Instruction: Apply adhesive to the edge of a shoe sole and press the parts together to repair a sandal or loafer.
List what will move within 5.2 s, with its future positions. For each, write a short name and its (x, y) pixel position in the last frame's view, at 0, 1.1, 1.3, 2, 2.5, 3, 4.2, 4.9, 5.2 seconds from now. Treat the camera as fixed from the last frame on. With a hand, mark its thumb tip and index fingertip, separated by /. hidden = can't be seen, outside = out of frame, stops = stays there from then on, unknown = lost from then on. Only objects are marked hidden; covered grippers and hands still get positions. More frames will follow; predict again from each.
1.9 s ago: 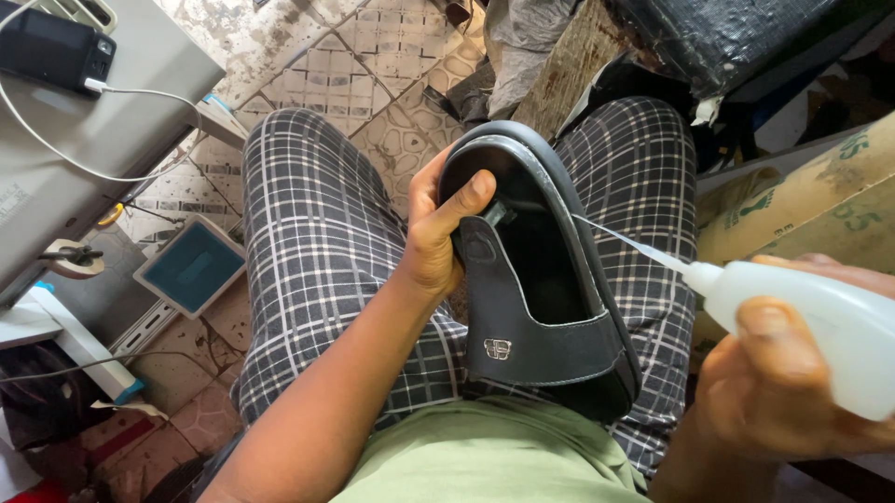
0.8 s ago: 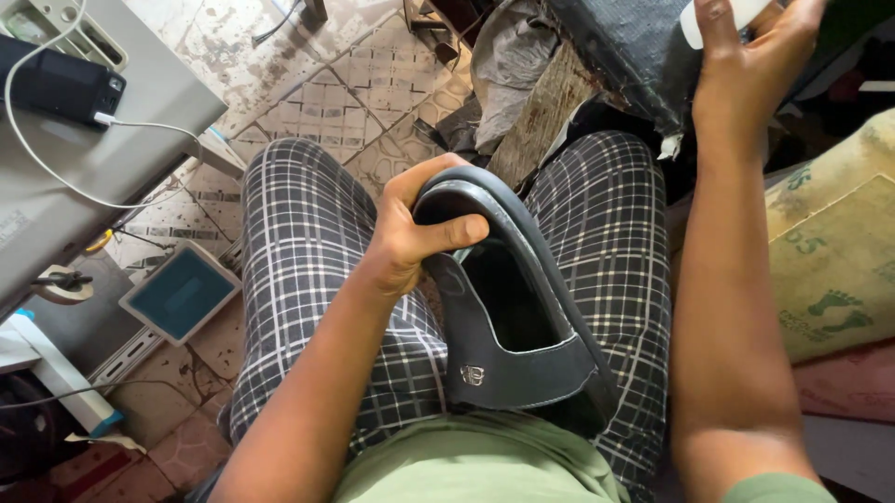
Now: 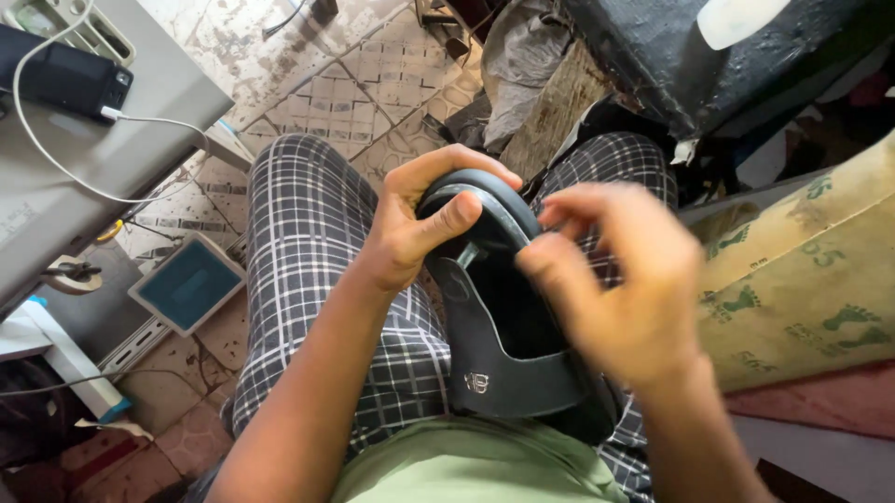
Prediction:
black leather sandal: (510, 307) (496, 327) (493, 333) (512, 334) (515, 343) (514, 344) (510, 342) (502, 338) (501, 339)
left hand: (478, 206)/(504, 183) (500, 230)/(506, 206) (492, 246)/(502, 213) (511, 289)/(503, 239) (521, 297)/(512, 241) (515, 296)/(513, 241) (513, 269)/(513, 228) (510, 251)/(512, 209) (509, 250)/(511, 210)
right hand: (558, 213)/(585, 181) (495, 264)/(519, 239) (502, 269)/(522, 255) (531, 250)/(562, 276) (534, 263)/(567, 280) (543, 251)/(551, 277) (536, 251)/(542, 274) (499, 274)/(528, 266) (498, 274)/(526, 263)

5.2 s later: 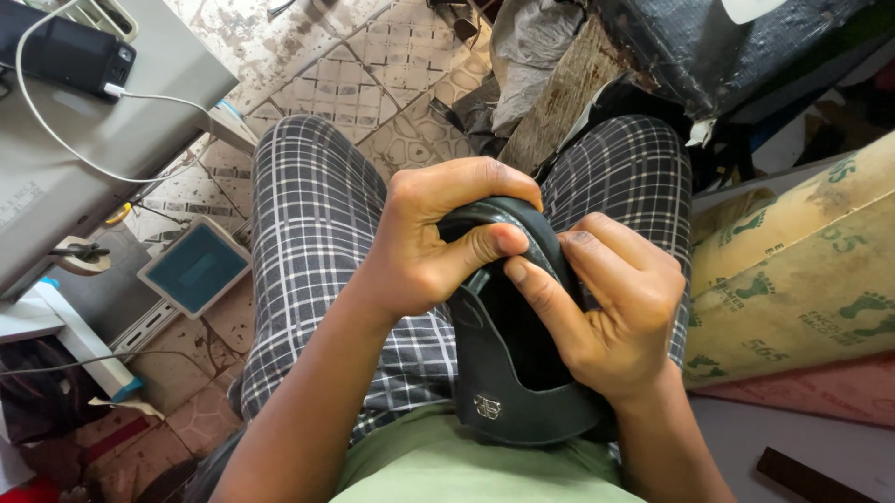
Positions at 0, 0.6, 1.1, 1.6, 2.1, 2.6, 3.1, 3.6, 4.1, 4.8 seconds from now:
black leather sandal: (517, 328) (510, 333) (505, 339) (506, 342) (507, 341) (510, 358) (503, 375) (496, 384) (504, 390) (506, 388)
left hand: (529, 237)/(530, 197) (527, 288)/(537, 222) (523, 297)/(521, 241) (521, 294)/(519, 241) (520, 295)/(523, 238) (536, 313)/(535, 258) (533, 344)/(544, 283) (526, 371)/(542, 310) (528, 371)/(549, 301) (527, 359)/(543, 301)
right hand: (515, 262)/(544, 252) (505, 272)/(543, 259) (500, 282)/(538, 265) (502, 282)/(541, 269) (500, 285)/(539, 271) (510, 297)/(555, 283) (506, 328)/(560, 294) (511, 356)/(577, 306) (509, 347)/(572, 307) (505, 344)/(559, 305)

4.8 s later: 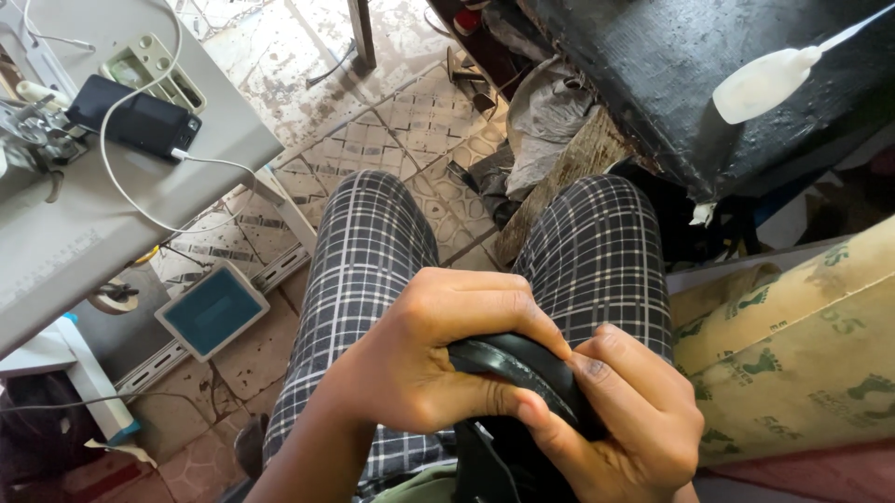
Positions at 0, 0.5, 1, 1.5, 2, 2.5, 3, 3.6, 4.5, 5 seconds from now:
black leather sandal: (515, 436) (518, 427) (529, 413) (556, 364) (554, 349) (554, 347) (545, 341) (535, 339) stops
white glue bottle with thin nozzle: (764, 84) (764, 84) (764, 84) (764, 84) (764, 84) (762, 82) (757, 154) (693, 368) (682, 373) (680, 373)
left hand: (534, 410)/(550, 357) (538, 403)/(544, 339) (540, 376)/(541, 315) (588, 311)/(567, 242) (550, 266)/(541, 232) (524, 260)/(526, 237) (512, 242)/(514, 231) (505, 238)/(512, 230) stops
right hand: (514, 395)/(563, 360) (517, 396)/(555, 349) (531, 377)/(551, 332) (559, 325)/(581, 307) (561, 306)/(576, 296) (732, 106)/(795, 93) (718, 150)/(739, 152) (672, 361)/(696, 341) (670, 355)/(700, 335) (667, 356)/(692, 335)

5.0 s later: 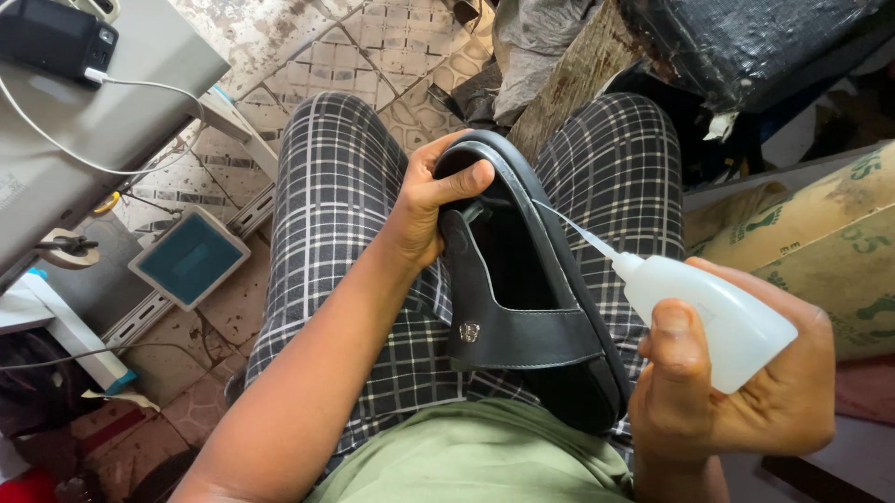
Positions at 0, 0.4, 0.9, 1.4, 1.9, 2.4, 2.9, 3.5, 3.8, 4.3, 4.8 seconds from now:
white glue bottle with thin nozzle: (710, 316) (702, 320) (702, 322) (701, 330) (697, 325) (692, 328) (698, 337) (706, 350) (708, 350) (709, 355) (735, 362)
right hand: (688, 295)/(718, 268) (681, 292)/(716, 270) (680, 294)/(714, 268) (680, 302)/(714, 279) (678, 301)/(715, 270) (675, 301)/(709, 276) (672, 320)/(705, 300) (670, 330)/(707, 309) (670, 330)/(708, 310) (671, 333)/(709, 312) (701, 339)/(740, 324)

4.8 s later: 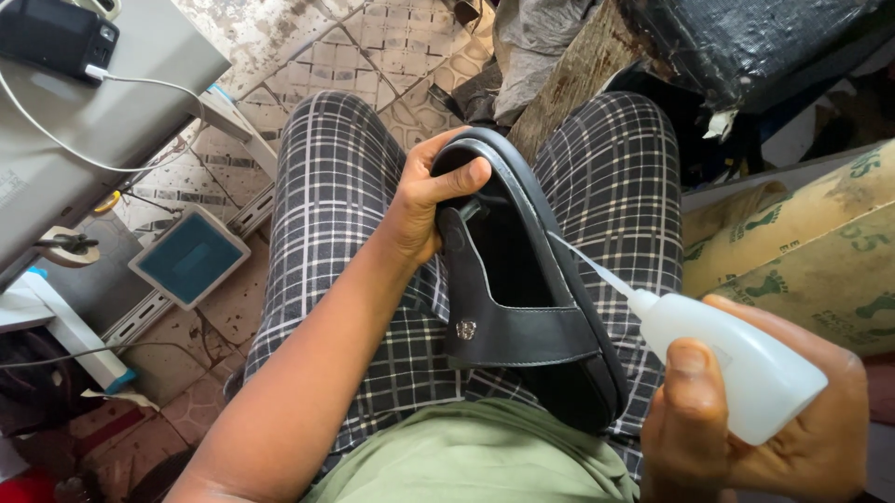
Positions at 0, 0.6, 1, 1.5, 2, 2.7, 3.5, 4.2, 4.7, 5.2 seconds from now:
white glue bottle with thin nozzle: (731, 361) (714, 350) (715, 358) (716, 358) (707, 355) (710, 354) (710, 357) (730, 364) (707, 351) (844, 191)
right hand: (698, 339)/(737, 324) (682, 334)/(719, 309) (677, 342)/(716, 319) (679, 339)/(722, 315) (672, 338)/(717, 311) (683, 344)/(722, 311) (676, 341)/(717, 314) (692, 340)/(724, 310) (672, 333)/(716, 306) (850, 232)/(787, 232)

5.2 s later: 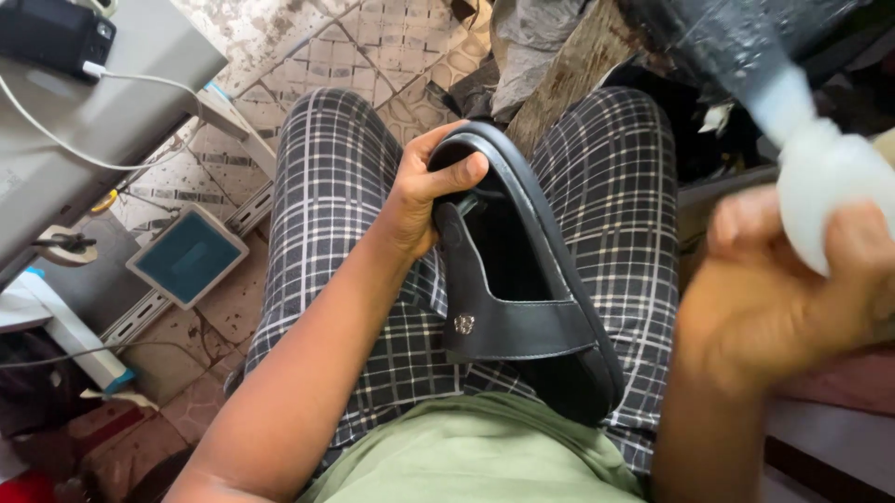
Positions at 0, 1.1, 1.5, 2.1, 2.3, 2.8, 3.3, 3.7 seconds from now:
black leather sandal: (519, 274) (520, 272) (510, 272) (499, 273) (502, 274) (506, 284) (504, 275) (511, 271)
white glue bottle with thin nozzle: (835, 189) outside stops
left hand: (481, 165)/(490, 153) (493, 187)/(483, 162) (490, 190)/(485, 158) (488, 186)/(478, 161) (495, 188)/(483, 160) (521, 222)/(524, 147) (520, 235)/(527, 182) (524, 229)/(534, 184)
right hand: (842, 230)/(780, 229) (715, 99)/(796, 79) (511, 253)/(546, 232) (508, 242)/(534, 234) (513, 247)/(539, 232) (518, 252)/(545, 241) (510, 243)/(540, 239) (516, 237)/(548, 236)

